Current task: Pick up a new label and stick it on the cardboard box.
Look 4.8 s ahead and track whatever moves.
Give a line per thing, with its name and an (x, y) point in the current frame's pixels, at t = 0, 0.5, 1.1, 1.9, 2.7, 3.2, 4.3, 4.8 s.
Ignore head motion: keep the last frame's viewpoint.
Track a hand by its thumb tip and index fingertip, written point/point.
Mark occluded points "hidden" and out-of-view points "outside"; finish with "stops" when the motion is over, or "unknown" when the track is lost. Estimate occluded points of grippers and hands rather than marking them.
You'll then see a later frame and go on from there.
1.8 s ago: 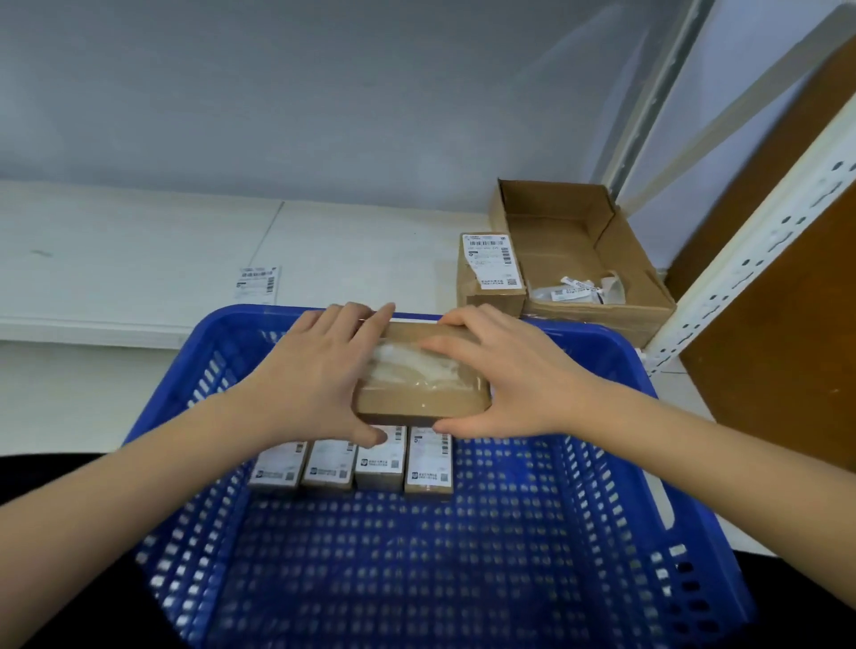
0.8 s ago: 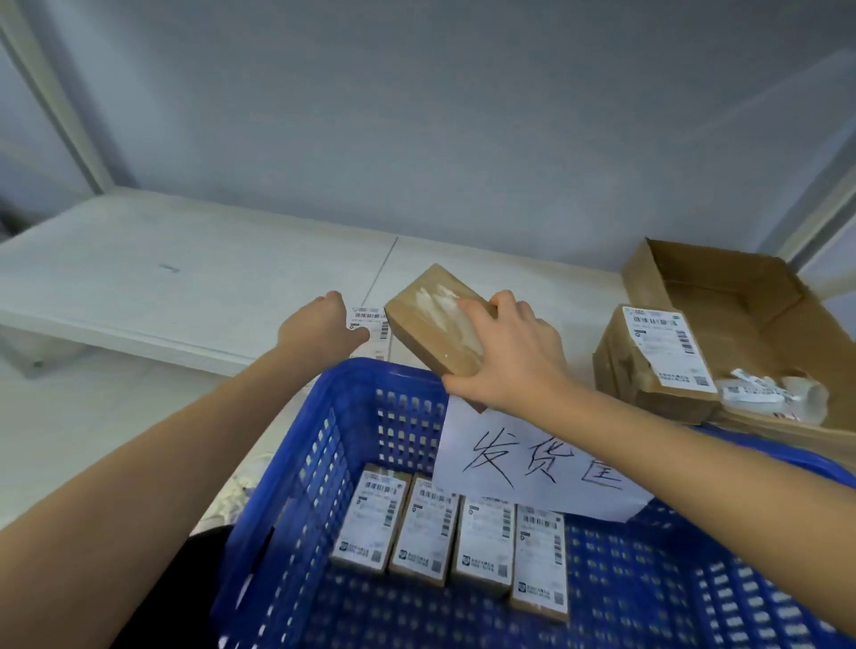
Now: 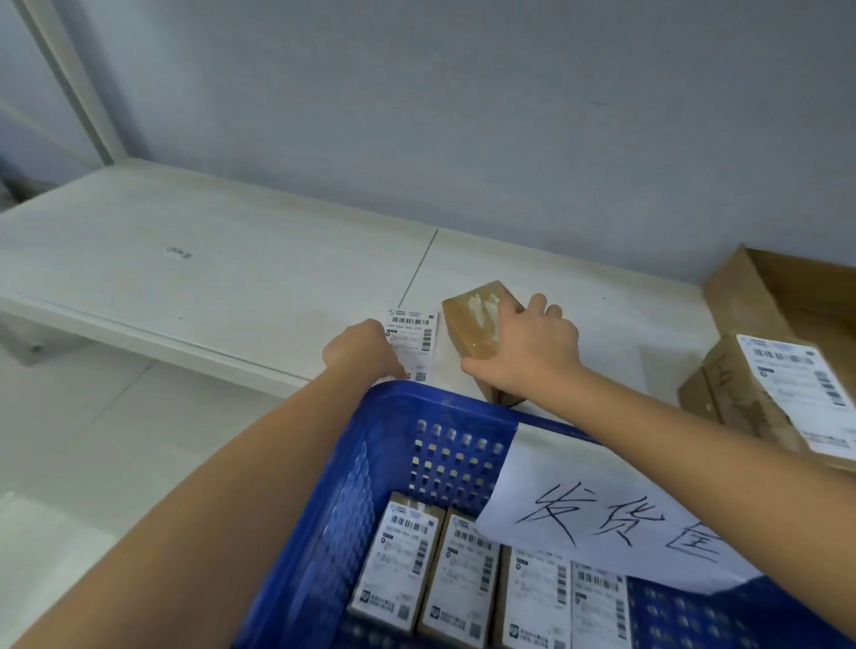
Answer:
small taped cardboard box: (487, 335) (522, 337) (524, 343) (554, 337) (756, 429) outside outside outside
white shipping label: (409, 344) (409, 344) (455, 347) (455, 332) (632, 348) (837, 557) outside outside
left hand: (403, 372)/(378, 348) (418, 372)/(386, 345) (454, 381)/(422, 345) (433, 362)/(416, 353) (637, 428)/(606, 419) outside/(783, 612) outside outside
right hand: (460, 356)/(503, 306) (494, 349)/(541, 303) (498, 359)/(542, 310) (528, 351)/(577, 307) (701, 445)/(785, 374) outside outside outside

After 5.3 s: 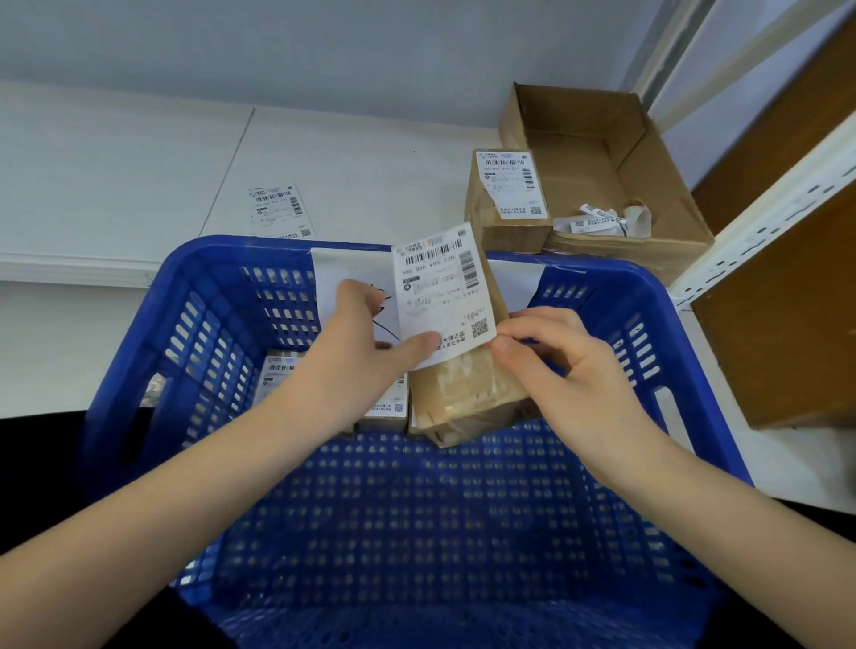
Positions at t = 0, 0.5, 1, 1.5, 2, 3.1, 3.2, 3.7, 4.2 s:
small taped cardboard box: (468, 355) (459, 365) (461, 369) (461, 374) (462, 369) (466, 377) (467, 380) (474, 389) (466, 375)
white shipping label: (443, 294) (425, 303) (423, 305) (423, 303) (446, 296) (452, 328) (447, 331) (426, 323) (452, 349)
white label backing paper: hidden hidden (454, 353) (453, 343) hidden (458, 370) (458, 370) (456, 354) (466, 374)
left hand: (434, 334)/(391, 298) (487, 362)/(456, 365) (438, 344)/(452, 329) (433, 335)/(450, 343) (423, 333)/(409, 312) (421, 349)/(427, 342) (415, 344)/(419, 338) (401, 324)/(401, 312) (420, 358)/(429, 353)
right hand: (489, 343)/(476, 335) (464, 366)/(455, 365) (465, 366)/(457, 363) (468, 369)/(460, 365) (474, 363)/(461, 360) (472, 362)/(467, 355) (475, 360)/(468, 355) (475, 356)/(470, 355) (482, 337)/(472, 346)

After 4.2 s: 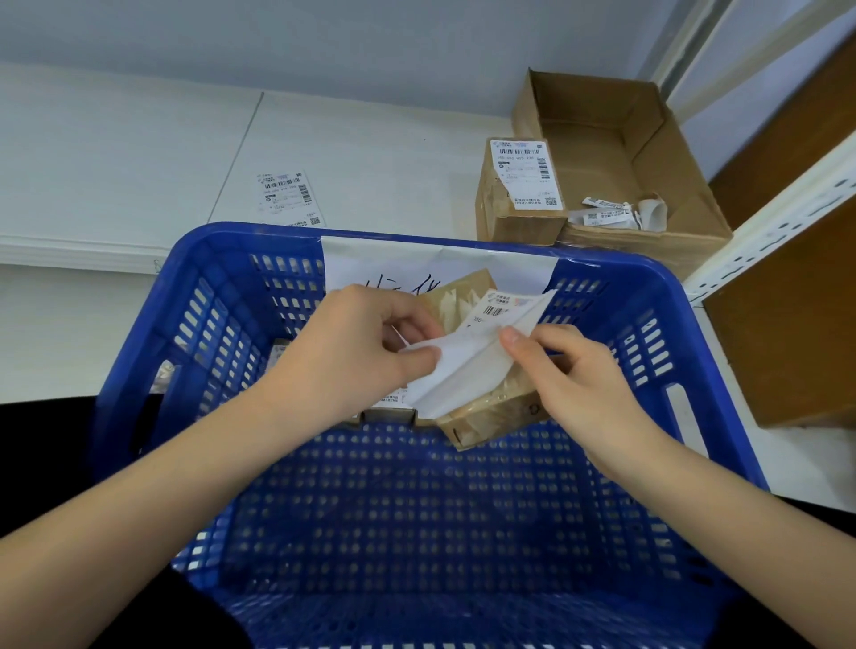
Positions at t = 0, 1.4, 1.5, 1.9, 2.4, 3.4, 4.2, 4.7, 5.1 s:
small taped cardboard box: (481, 368) (532, 361) (537, 354) (536, 335) (511, 343) (492, 300) (476, 294) (456, 300) (464, 268)
white shipping label: (468, 341) (433, 276) (431, 273) (412, 259) (461, 279) (477, 262) (471, 260) (468, 253) (465, 225)
white label backing paper: (481, 367) (509, 320) (521, 317) (527, 316) (502, 334) (485, 350) (470, 360) (493, 357) (561, 280)
left hand: (435, 350)/(445, 345) (381, 286)/(373, 282) (378, 278)/(368, 277) (371, 268)/(360, 271) (428, 302)/(423, 306) (435, 289)/(419, 263) (429, 288)/(416, 260) (426, 283)/(411, 249) (423, 252)/(402, 214)
right hand: (499, 330)/(488, 339) (541, 308)/(539, 306) (550, 305)/(549, 298) (561, 303)/(561, 294) (531, 313)/(526, 304) (516, 316)/(553, 254) (497, 343)/(494, 309) (516, 337)/(502, 323) (587, 278)/(582, 272)

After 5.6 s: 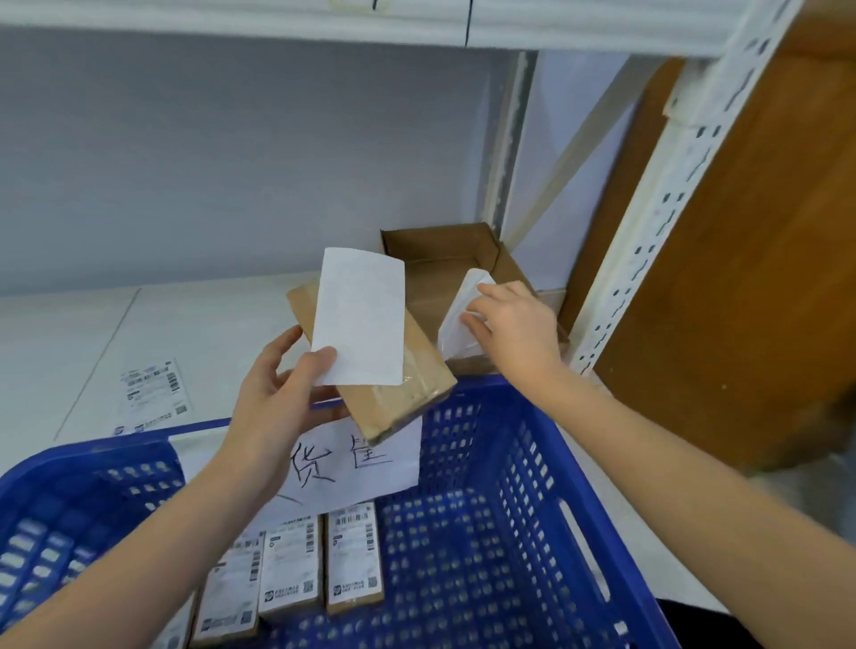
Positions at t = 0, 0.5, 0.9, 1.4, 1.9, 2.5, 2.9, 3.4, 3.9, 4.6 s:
small taped cardboard box: (374, 356) (376, 357) (377, 373) (370, 410) (349, 448) (279, 552) (291, 547) (298, 544) (319, 534) (284, 555)
white shipping label: (360, 317) (361, 320) (361, 334) (356, 371) (338, 406) (277, 492) (287, 488) (298, 493) (261, 494) (200, 480)
white label backing paper: (463, 316) (456, 330) (453, 328) (464, 334) (474, 333) stops
left hand: (327, 344)/(306, 318) (330, 346)/(324, 325) (330, 362)/(332, 343) (323, 398)/(317, 374) (298, 435)/(292, 402) (215, 528)/(220, 475) (236, 530)/(254, 487) (244, 531)/(259, 488) (216, 511)/(222, 526) (185, 552)/(182, 597)
right hand: (468, 309)/(472, 308) (470, 312)/(478, 312) (469, 314)/(478, 321) (444, 332)/(449, 341) (413, 333)/(416, 356) (315, 509)/(320, 482) (319, 531)/(327, 490) (322, 532)/(339, 492) (346, 512)/(323, 516) (276, 532)/(277, 535)

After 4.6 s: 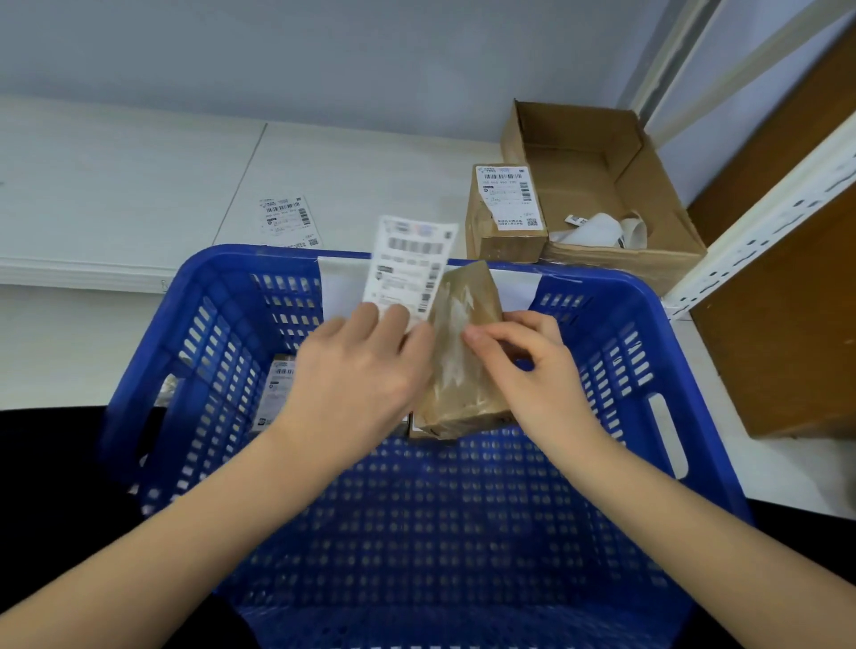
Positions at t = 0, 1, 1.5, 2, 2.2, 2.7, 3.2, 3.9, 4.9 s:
small taped cardboard box: (463, 352) (459, 367) (460, 369) (476, 345) (478, 324) (483, 315) (541, 304) (498, 353) (450, 365)
white shipping label: (408, 272) (451, 326) (444, 343) (436, 339) (429, 354) (421, 377) (403, 381) (420, 347) (440, 349)
left hand: (389, 328)/(391, 357) (459, 372)/(420, 315) (436, 318)/(416, 339) (411, 332)/(412, 348) (409, 345)/(408, 361) (404, 361)/(402, 381) (379, 375)/(376, 397) (391, 347)/(401, 356) (412, 354)/(417, 360)
right hand: (460, 332)/(456, 336) (465, 339)/(463, 342) (467, 346)/(465, 354) (478, 372)/(464, 361) (490, 369)/(481, 372) (512, 375)/(498, 374) (547, 345)/(532, 336) (505, 364)/(506, 340) (491, 353)/(480, 356)

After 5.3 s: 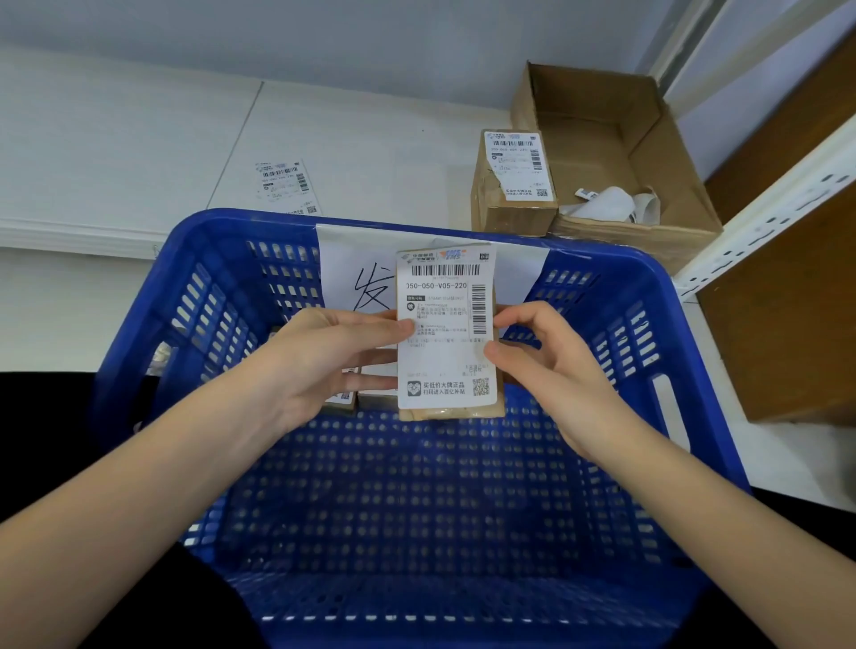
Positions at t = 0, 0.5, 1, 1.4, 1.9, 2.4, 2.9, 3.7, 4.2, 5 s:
small taped cardboard box: (451, 337) (450, 335) (448, 334) (451, 355) (462, 377) (456, 364) (454, 361) (448, 349) (441, 364) (451, 331)
white shipping label: (447, 327) (448, 331) (445, 333) (451, 355) (461, 377) (455, 364) (452, 359) (447, 348) (442, 367) (451, 329)
left hand: (414, 332)/(424, 333) (414, 338)/(424, 338) (415, 339)/(422, 341) (420, 352)/(425, 352) (428, 374)/(438, 369) (421, 357)/(427, 358) (419, 353)/(426, 351) (424, 319)/(353, 342) (454, 345)/(464, 282) (489, 381)/(470, 296)
right hand: (484, 345)/(488, 328) (478, 366)/(491, 332) (475, 369)/(500, 321) (468, 411)/(522, 252) (503, 318)/(518, 308) (477, 365)/(493, 281) (464, 444)/(525, 268) (481, 340)/(504, 275) (465, 355)/(479, 280) (481, 326)/(497, 259)

